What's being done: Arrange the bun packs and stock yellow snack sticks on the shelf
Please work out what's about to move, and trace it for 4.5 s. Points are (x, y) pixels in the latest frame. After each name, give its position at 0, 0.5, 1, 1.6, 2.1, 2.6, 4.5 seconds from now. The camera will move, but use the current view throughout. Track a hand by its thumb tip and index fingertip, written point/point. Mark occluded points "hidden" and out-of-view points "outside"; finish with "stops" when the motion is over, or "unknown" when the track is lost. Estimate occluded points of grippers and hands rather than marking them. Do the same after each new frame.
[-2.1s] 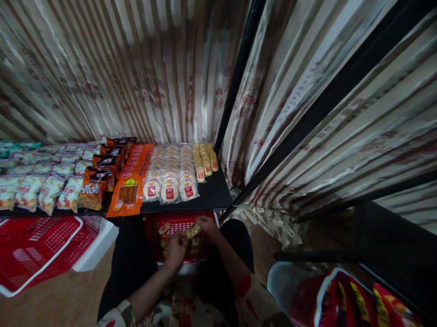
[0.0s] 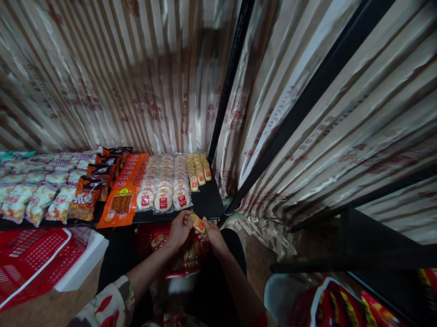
yellow wrapped snack stick: (197, 223) (198, 211) (203, 203) (206, 188) (203, 181) stops
left hand: (191, 219)/(193, 215) (195, 208)/(198, 205) (201, 200)/(202, 196) (201, 192)/(202, 185) (200, 188)/(200, 180) (201, 189)/(202, 181) (196, 230)/(201, 225)
right hand: (202, 216)/(198, 226) (202, 217)/(201, 211) (204, 211)/(206, 202) (207, 192)/(211, 185) (204, 185)/(207, 179) (204, 187)/(205, 179) (198, 224)/(193, 220)

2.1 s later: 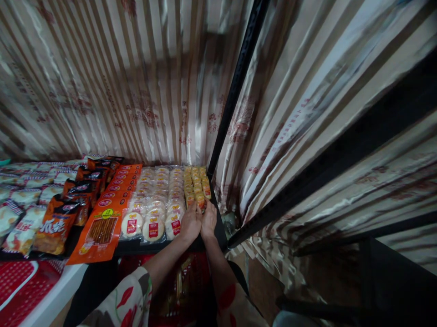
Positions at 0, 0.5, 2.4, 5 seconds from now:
left hand: (197, 212)/(197, 201) (198, 214)/(199, 202) (190, 270)/(197, 262) unknown
right hand: (202, 207)/(205, 199) (202, 209)/(203, 199) (193, 261)/(188, 253) unknown

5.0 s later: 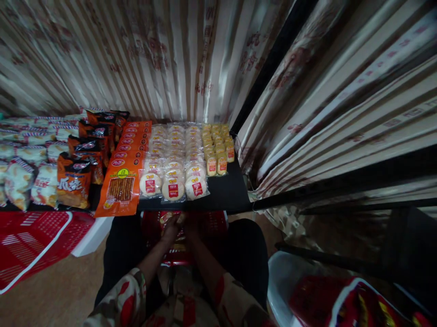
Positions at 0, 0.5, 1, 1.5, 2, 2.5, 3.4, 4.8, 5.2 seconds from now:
yellow wrapped snack stick: hidden (183, 221) (185, 229) (186, 234) (191, 237) (197, 236) (209, 236) (233, 191) (238, 186)

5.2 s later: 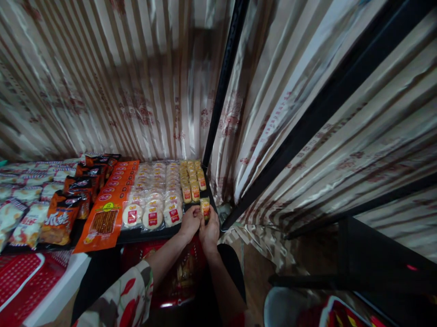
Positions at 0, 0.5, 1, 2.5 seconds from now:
yellow wrapped snack stick: (206, 209) (208, 198) (206, 190) (204, 187)
left hand: (200, 215)/(204, 209) (204, 205)/(202, 195) unknown
right hand: (205, 216)/(209, 205) (207, 207)/(211, 196) (206, 197)/(211, 188) (206, 202)/(205, 190)

